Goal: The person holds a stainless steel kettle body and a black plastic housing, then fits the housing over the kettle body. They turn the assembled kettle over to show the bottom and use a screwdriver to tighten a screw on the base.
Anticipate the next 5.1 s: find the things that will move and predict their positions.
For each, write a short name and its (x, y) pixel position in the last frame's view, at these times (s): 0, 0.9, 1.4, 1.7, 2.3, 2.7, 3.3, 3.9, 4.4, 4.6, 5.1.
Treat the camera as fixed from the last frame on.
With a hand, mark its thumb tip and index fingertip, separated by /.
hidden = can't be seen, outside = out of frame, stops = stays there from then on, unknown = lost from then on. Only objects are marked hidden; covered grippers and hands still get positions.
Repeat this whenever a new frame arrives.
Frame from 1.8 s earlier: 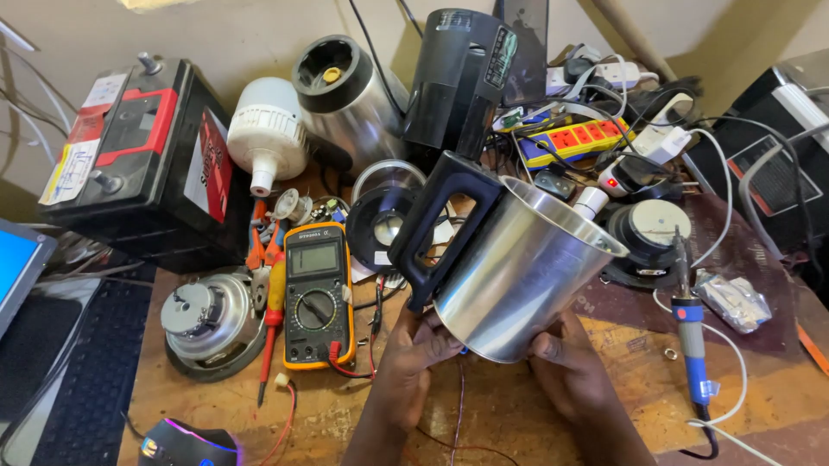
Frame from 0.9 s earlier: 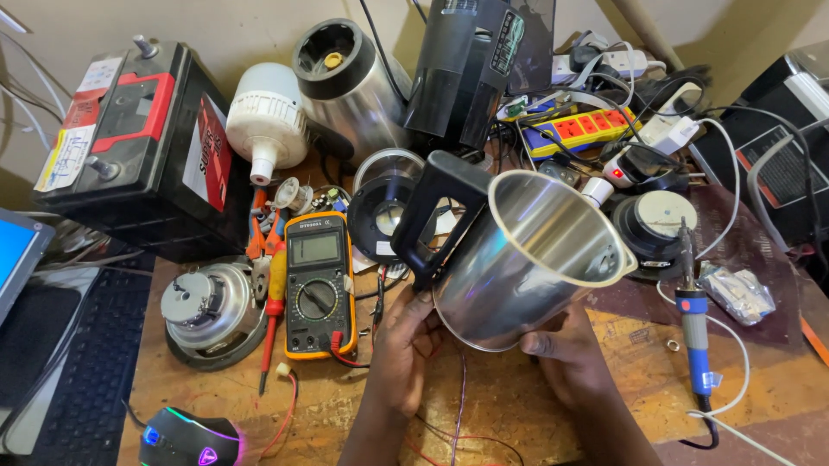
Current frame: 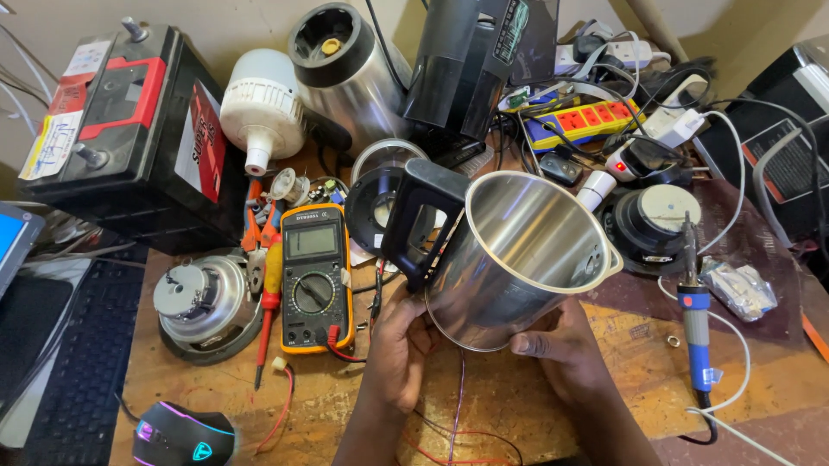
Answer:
right hand: (509, 340)/(512, 268) (511, 340)/(514, 281) (509, 339)/(509, 283) (510, 339)/(510, 286) (508, 337)/(503, 281) (505, 335)/(504, 277) (505, 334)/(506, 279) (506, 334)/(505, 275) (506, 338)/(505, 282) (505, 337)/(504, 284) (503, 340)/(493, 295)

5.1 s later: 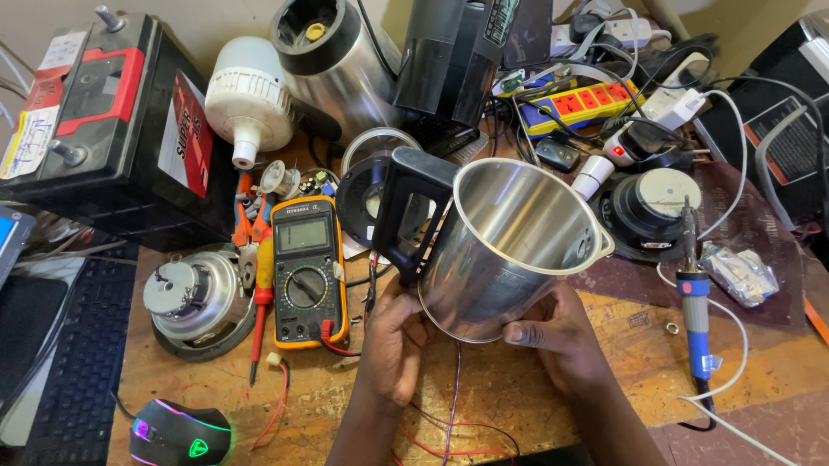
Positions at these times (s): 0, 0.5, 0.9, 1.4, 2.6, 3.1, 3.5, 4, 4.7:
stainless steel kettle body with black handle: (499, 249) (495, 248) (494, 249) (495, 249) (484, 256) (482, 264) (476, 266) (489, 253) (462, 255)
left hand: (425, 300)/(427, 266) (425, 300)/(430, 260) (428, 300)/(431, 256) (428, 301)/(431, 260) (426, 298)/(426, 249) (398, 279)/(416, 290) (385, 281)/(399, 266) (445, 298)/(416, 272) (405, 283)/(399, 272)
right hand: (499, 334)/(489, 288) (503, 329)/(503, 267) (501, 331)/(499, 280) (502, 332)/(502, 269) (563, 293)/(489, 293) (567, 271)/(562, 225) (579, 268)/(545, 280) (577, 259)/(547, 269) (530, 293)/(532, 235)

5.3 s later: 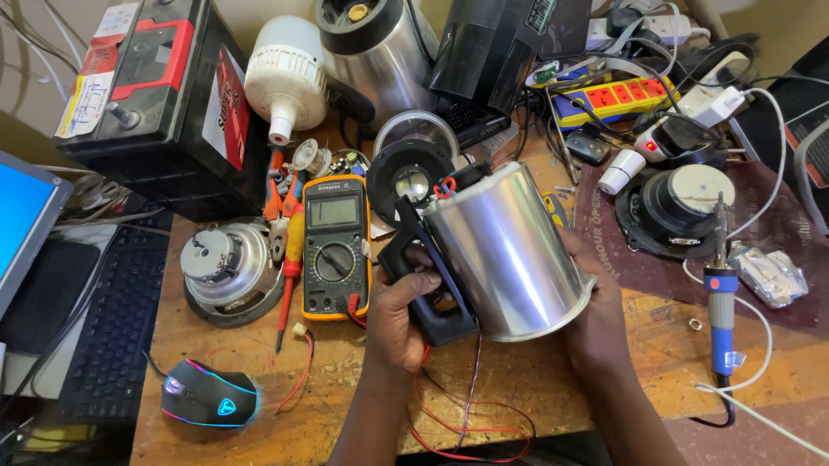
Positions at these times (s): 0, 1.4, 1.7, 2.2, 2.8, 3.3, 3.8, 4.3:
stainless steel kettle body with black handle: (499, 254) (506, 239) (509, 250) (516, 266) (519, 269) (500, 276) (510, 256) (501, 263)
yellow and gray screwdriver: (556, 211) (556, 211) (556, 211) (556, 211) (556, 211) (556, 211) (566, 206) outside
left hand: (440, 278)/(425, 261) (452, 286)/(429, 280) (459, 292)/(434, 283) (455, 286)/(440, 290) (455, 281)/(444, 291) (436, 281)/(412, 261) (461, 248)/(452, 211) (442, 256)/(441, 230)
right hand: (554, 271)/(548, 238) (542, 260)/(532, 256) (540, 265)/(535, 261) (544, 274)/(538, 268) (551, 283)/(547, 275) (576, 278)/(589, 242) (558, 228)/(574, 229) (812, 133)/(815, 67)

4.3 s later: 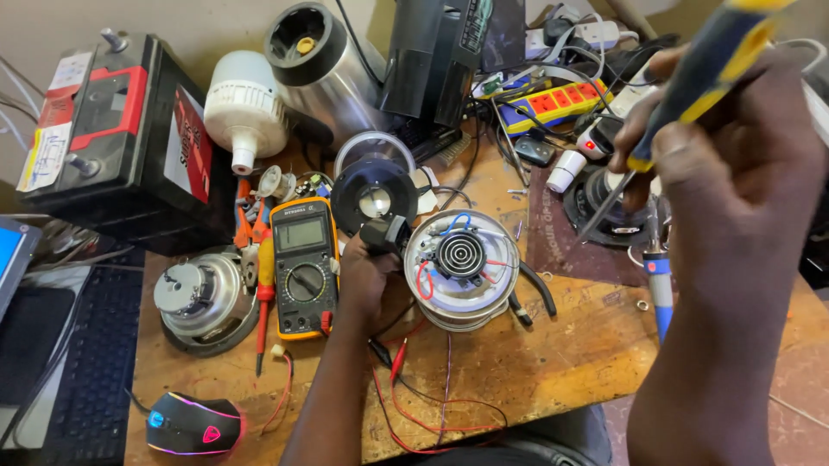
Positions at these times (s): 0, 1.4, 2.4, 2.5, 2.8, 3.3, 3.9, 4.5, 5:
yellow and gray screwdriver: (680, 97) (536, 99) (575, 106) (572, 104) (581, 93) (583, 129) (636, 156) (514, 206) (506, 199)
right hand: (668, 136)/(660, 80) (507, 158)/(529, 124) (560, 155)/outside (534, 152)/outside (497, 106)/(610, 65) (509, 131)/(629, 36) (602, 141)/(623, 98) (506, 226)/(514, 186) (502, 303)/(494, 218)

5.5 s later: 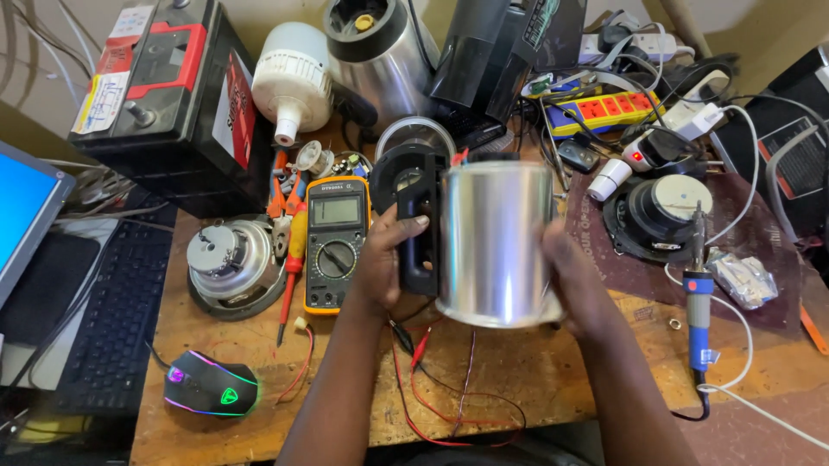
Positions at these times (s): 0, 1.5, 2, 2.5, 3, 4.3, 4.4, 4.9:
stainless steel kettle body with black handle: (490, 243) (523, 227) (497, 192) (502, 180) (521, 156) (497, 144) (492, 140) (481, 139)
left hand: (426, 221)/(426, 210) (402, 193)/(443, 201) (432, 188)/(452, 209) (432, 181)/(450, 199) (439, 158)/(461, 182) (428, 175)/(455, 183) (424, 173)/(447, 185) (444, 186)/(448, 170)
right hand: (532, 219)/(502, 189) (531, 213)/(517, 217) (571, 215)/(555, 220) (570, 209)/(553, 217) (558, 211)/(541, 221) (560, 194)/(544, 211) (563, 198)/(547, 215) (494, 125)/(482, 150)

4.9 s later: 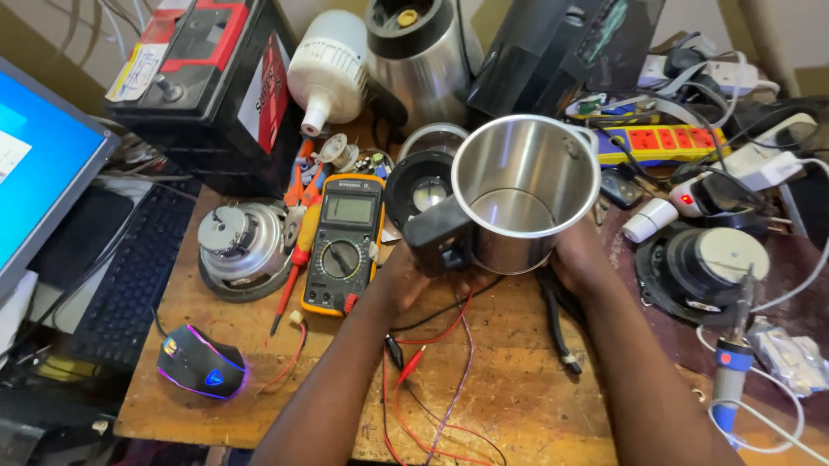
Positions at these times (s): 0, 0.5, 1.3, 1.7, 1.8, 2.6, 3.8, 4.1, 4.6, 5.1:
stainless steel kettle body with black handle: (518, 193) (517, 169) (542, 147) (535, 146) (525, 146) (544, 171) (538, 196) (533, 197) (526, 197) (517, 192)
black plastic kettle housing: (544, 54) (544, 54) (544, 54) (544, 54) (544, 54) (544, 54) (544, 54) (544, 54) (544, 54) (546, 28)
round black plastic base cover: (422, 190) (422, 190) (422, 190) (422, 190) (422, 190) (432, 235) (418, 265) stops
left hand: (466, 244)/(474, 226) (457, 211)/(472, 217) (485, 207)/(503, 198) (466, 203)/(455, 192) (465, 207)/(452, 199) (418, 195)/(413, 156) (475, 214)/(476, 175) (508, 239)/(475, 164) (459, 105)/(469, 100) (502, 30)/(498, 12)
right hand: (537, 176)/(518, 200) (562, 174)/(539, 200) (568, 190)/(565, 206) (550, 236)/(538, 224) (537, 256)/(519, 228) (604, 199)/(613, 198) (597, 193)/(604, 190) (592, 196)/(604, 193) (583, 193)/(589, 192) (580, 191)/(590, 202)

